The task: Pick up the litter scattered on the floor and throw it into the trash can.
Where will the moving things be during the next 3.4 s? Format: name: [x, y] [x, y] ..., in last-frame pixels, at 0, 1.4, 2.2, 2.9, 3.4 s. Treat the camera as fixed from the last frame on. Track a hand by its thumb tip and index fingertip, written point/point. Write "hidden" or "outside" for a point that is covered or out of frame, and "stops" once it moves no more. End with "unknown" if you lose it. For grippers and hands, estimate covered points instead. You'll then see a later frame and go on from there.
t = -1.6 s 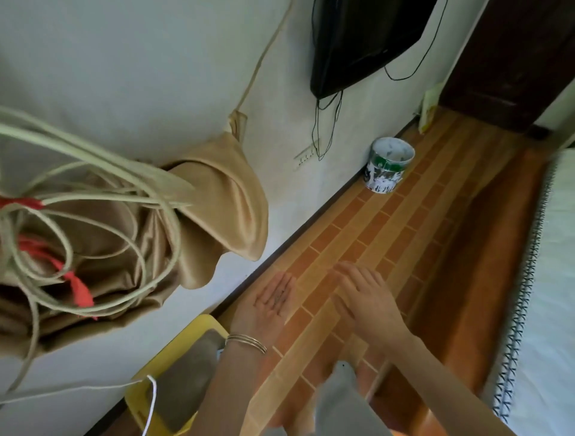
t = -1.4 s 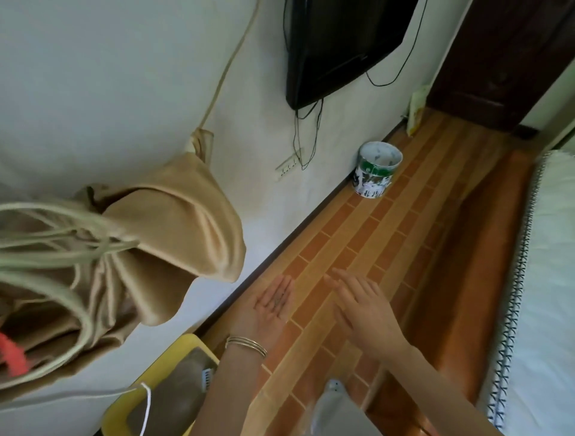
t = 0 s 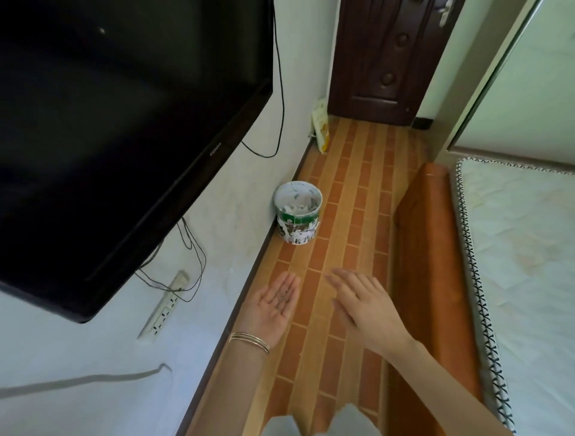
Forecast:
small bits of litter: [277, 301] [312, 127] [304, 130] hidden hidden
left hand: [276, 287]/[293, 278] [314, 128]/[320, 124] [300, 128]/[304, 123] [293, 134]/[297, 142] [297, 121]/[300, 123]
right hand: [334, 298]/[327, 277] [341, 116]/[336, 114] [325, 104]/[318, 107] [324, 114]/[317, 116] [324, 106]/[316, 105]

